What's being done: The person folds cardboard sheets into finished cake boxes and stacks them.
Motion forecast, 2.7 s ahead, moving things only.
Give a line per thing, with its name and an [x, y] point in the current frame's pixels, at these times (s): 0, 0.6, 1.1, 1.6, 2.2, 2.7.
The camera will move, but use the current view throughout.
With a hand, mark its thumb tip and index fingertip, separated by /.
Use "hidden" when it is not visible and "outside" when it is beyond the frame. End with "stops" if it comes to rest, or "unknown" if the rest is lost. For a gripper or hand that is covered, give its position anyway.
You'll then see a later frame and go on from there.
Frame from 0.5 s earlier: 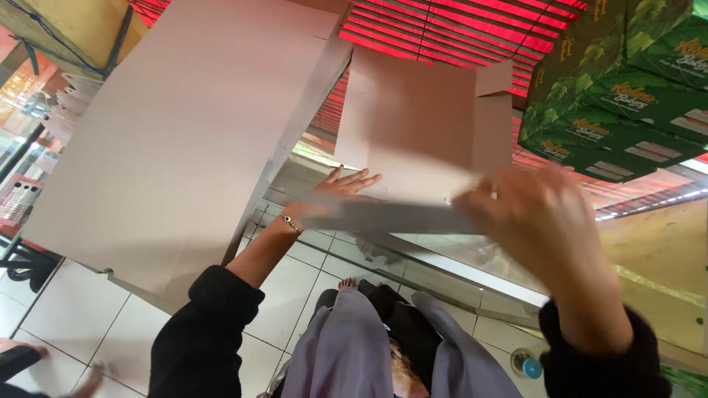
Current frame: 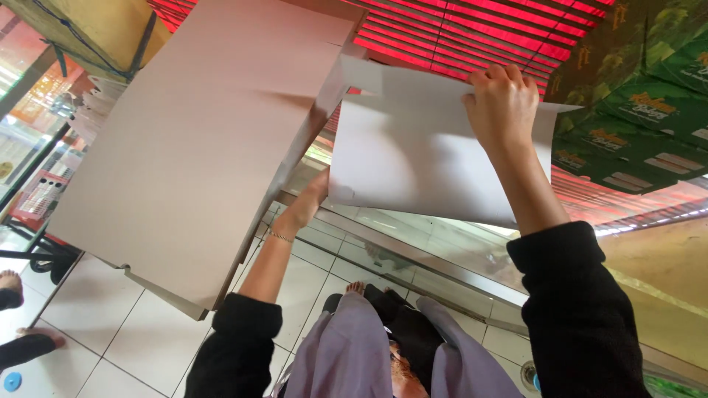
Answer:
white cardboard cake box sheet: [437, 149] [441, 140] [440, 164] [433, 170] [429, 166] [434, 166]
left hand: [335, 173]/[351, 161] [353, 185]/[353, 175] [351, 206]/[343, 196] [355, 215]/[340, 201] [408, 246]/[413, 210] [371, 205]/[364, 180]
right hand: [466, 99]/[476, 87] [533, 195]/[545, 182] [500, 236]/[506, 231] [430, 233]/[448, 198] [424, 234]/[443, 201] [499, 223]/[525, 203]

